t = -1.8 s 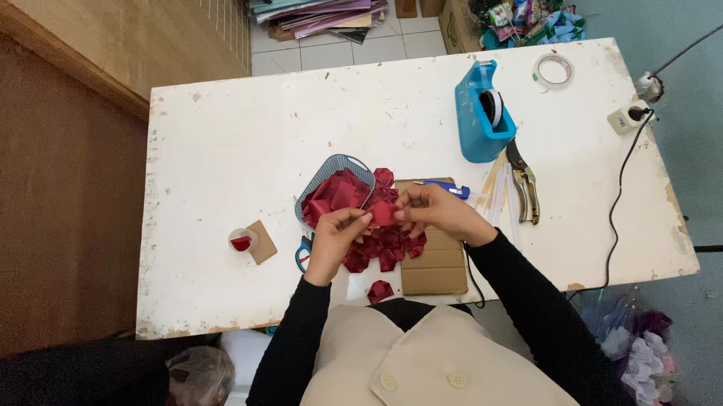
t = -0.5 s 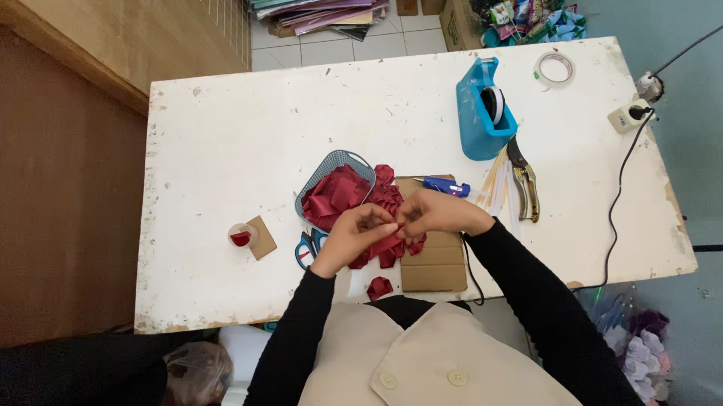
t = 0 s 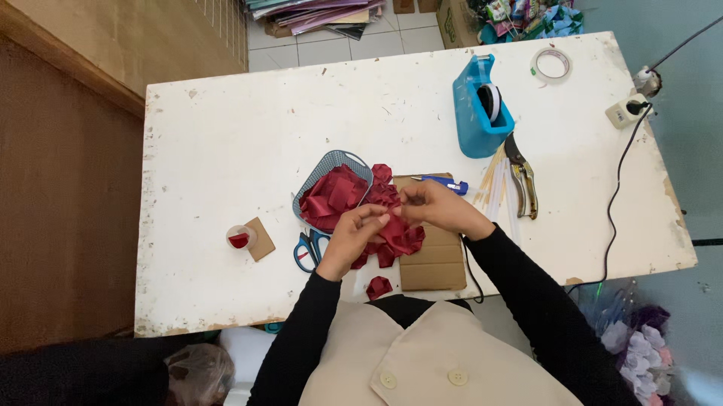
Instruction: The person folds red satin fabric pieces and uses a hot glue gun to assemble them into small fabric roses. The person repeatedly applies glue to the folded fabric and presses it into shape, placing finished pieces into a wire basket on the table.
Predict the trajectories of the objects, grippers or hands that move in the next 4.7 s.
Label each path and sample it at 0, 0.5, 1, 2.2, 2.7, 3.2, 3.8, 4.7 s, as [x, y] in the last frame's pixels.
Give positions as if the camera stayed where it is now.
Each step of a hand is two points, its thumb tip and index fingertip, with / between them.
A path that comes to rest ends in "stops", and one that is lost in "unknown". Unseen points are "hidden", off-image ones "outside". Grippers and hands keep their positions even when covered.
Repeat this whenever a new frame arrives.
blue hot glue gun: [448, 185] [446, 189] [445, 187] [419, 201] [425, 208] [425, 205] [418, 201] [432, 190]
red satin fabric piece: [392, 227] [382, 223] [382, 214] [367, 206] stops
left hand: [387, 217]/[391, 212] [375, 207]/[378, 210] [371, 207]/[375, 208] [357, 198]/[360, 191] [350, 195]/[355, 186] [348, 196]/[353, 187] [355, 200]/[361, 195] [352, 197]/[357, 189]
right hand: [396, 214]/[398, 213] [455, 185]/[465, 204] [446, 207]/[458, 205] [424, 210]/[425, 209] [430, 222]/[437, 223] [428, 221]/[438, 219] [419, 211]/[425, 211] [434, 207]/[442, 209]

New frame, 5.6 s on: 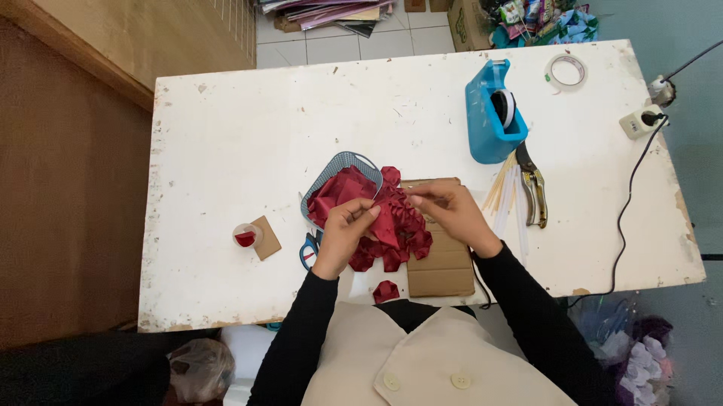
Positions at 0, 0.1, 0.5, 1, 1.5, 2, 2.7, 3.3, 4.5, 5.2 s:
right hand: [408, 200]/[402, 189] [399, 202]/[393, 191] [392, 208]/[386, 201] [398, 218]/[385, 218] [390, 218]/[389, 212] [398, 227]/[389, 220] [390, 228]/[391, 220] [392, 225]/[395, 222] [394, 215]/[394, 214] [394, 216]/[395, 215]

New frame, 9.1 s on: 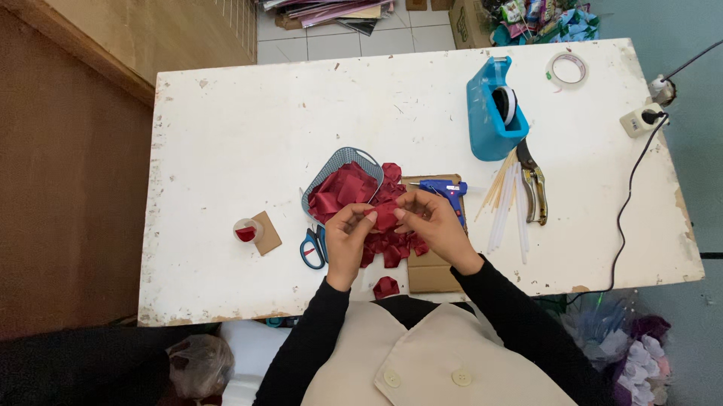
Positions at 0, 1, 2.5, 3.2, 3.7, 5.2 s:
blue hot glue gun: [448, 191] [448, 191] [448, 191] [451, 187] [459, 198] [442, 216]
red satin fabric piece: [385, 217] [388, 197] hidden hidden hidden hidden
left hand: [371, 213]/[374, 207] [335, 212]/[338, 215] [372, 203]/[375, 200] [384, 216]/[381, 194] [370, 210]/[368, 187] [371, 210]/[364, 180]
right hand: [394, 212]/[393, 207] [393, 196]/[396, 192] [401, 219]/[400, 208] [449, 203]/[459, 199] [445, 211]/[453, 233] [436, 230]/[458, 233]

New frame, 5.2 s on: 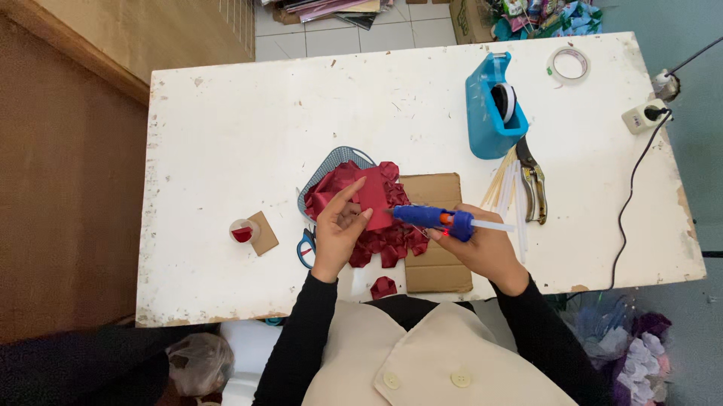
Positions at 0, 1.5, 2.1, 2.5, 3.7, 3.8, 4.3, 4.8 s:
blue hot glue gun: [437, 219] [453, 192] [453, 195] stops
red satin fabric piece: [374, 200] [377, 204] [391, 202] [392, 201] [392, 234] stops
left hand: [367, 212]/[359, 182] [361, 209]/[357, 182] [350, 202]/[361, 180] [364, 205]/[373, 198] [378, 212]/[385, 212] [379, 212]/[386, 212] [379, 213]/[384, 209] [382, 219]/[384, 206]
right hand: [432, 233]/[454, 235] [453, 204]/[465, 206] [413, 193]/[405, 196] [421, 197]/[410, 204] [401, 218]/[393, 223] [400, 221]/[391, 224] [400, 224]/[388, 225] [392, 222]/[393, 211]

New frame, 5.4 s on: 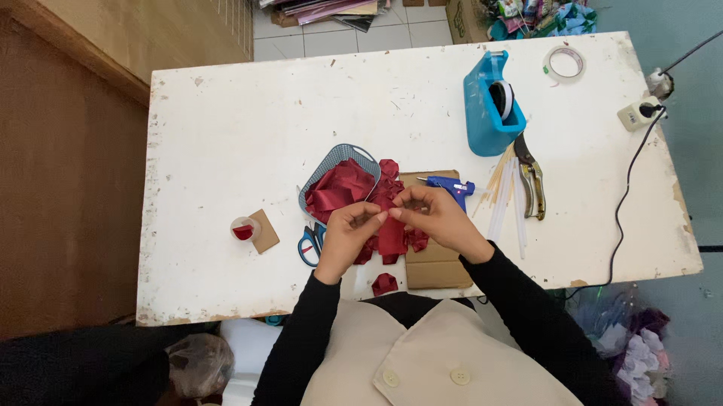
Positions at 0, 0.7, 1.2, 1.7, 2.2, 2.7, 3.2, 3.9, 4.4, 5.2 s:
red satin fabric piece: [391, 230] [385, 221] [381, 214] [379, 211] [376, 207] [376, 206] [380, 210] [383, 212] [381, 224] [381, 220]
left hand: [386, 215]/[387, 213] [374, 208]/[374, 207] [368, 202]/[370, 201] [370, 206]/[372, 200] [363, 214]/[374, 206] [373, 211]/[371, 211] [363, 210]/[373, 196] [375, 216]/[378, 217] [381, 206]/[381, 206] [376, 204]/[377, 201]
right hand: [392, 213]/[392, 207] [397, 207]/[390, 195] [388, 230]/[386, 226] [384, 223]/[389, 217] [387, 222]/[398, 206] [389, 207]/[401, 184] [392, 213]/[393, 213] [395, 215]/[396, 217] [395, 216]/[395, 215] [448, 207]/[466, 206]

